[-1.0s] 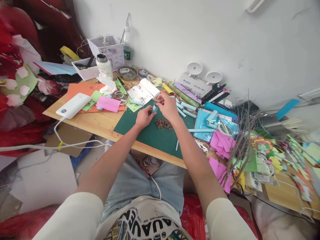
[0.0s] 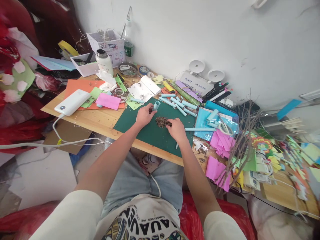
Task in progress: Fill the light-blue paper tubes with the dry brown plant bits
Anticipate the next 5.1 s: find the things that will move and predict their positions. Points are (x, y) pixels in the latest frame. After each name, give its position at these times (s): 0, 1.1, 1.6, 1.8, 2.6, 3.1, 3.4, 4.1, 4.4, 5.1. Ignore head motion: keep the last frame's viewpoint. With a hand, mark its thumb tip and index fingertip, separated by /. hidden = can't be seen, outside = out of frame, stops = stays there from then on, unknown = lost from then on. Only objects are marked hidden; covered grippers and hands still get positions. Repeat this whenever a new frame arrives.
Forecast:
right hand: (168, 125)/(166, 122) (171, 120)/(171, 122) (170, 120)/(169, 122) (168, 125)/(168, 120) (173, 122)/(169, 121) (171, 120)/(169, 122) (171, 122)/(169, 119) (171, 118)/(171, 120) stops

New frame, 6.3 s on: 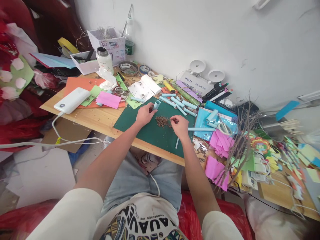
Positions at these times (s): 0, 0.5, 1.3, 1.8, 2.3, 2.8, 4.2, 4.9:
right hand: (173, 121)/(169, 119) (175, 115)/(173, 115) (165, 98)/(162, 97) (164, 102)/(159, 102) (160, 103)/(157, 104) (161, 107)/(156, 107) (157, 106)/(156, 106) (163, 117)/(164, 115)

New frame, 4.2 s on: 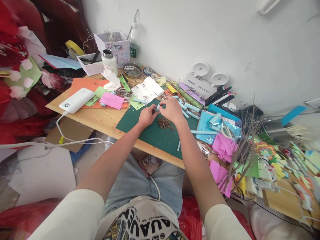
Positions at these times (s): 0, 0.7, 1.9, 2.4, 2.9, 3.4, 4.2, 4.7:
right hand: (160, 107)/(159, 108) (166, 119)/(167, 117) (167, 120)/(164, 119) (167, 120)/(164, 120) (168, 120)/(164, 118) (170, 119)/(167, 119) (165, 102)/(163, 102) (169, 104)/(164, 99)

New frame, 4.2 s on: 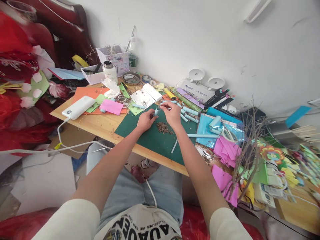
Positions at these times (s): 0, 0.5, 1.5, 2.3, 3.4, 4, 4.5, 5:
right hand: (162, 106)/(160, 107) (166, 108)/(161, 103) (151, 128)/(152, 118) (161, 127)/(159, 124) (169, 127)/(167, 122) (169, 126)/(166, 124) (169, 126)/(167, 126) (172, 126)/(167, 125)

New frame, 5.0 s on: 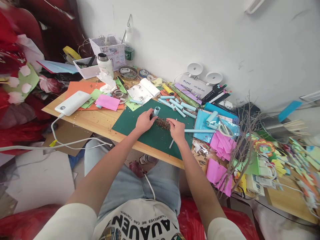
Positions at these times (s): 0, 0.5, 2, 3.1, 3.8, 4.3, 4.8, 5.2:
right hand: (170, 122)/(165, 120) (166, 125)/(164, 124) (166, 122)/(165, 122) (171, 115)/(170, 114) (165, 109)/(159, 108) (167, 110)/(159, 109) (166, 110)/(158, 107) (164, 112)/(156, 111)

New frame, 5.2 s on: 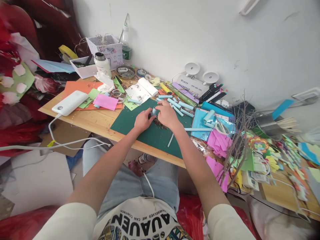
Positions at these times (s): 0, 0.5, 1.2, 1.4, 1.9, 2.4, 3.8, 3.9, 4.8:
thin pale-blue paper stick: (171, 138) (171, 138) (171, 138) (171, 138) (171, 138) (174, 133) (160, 95) (162, 97) (165, 94)

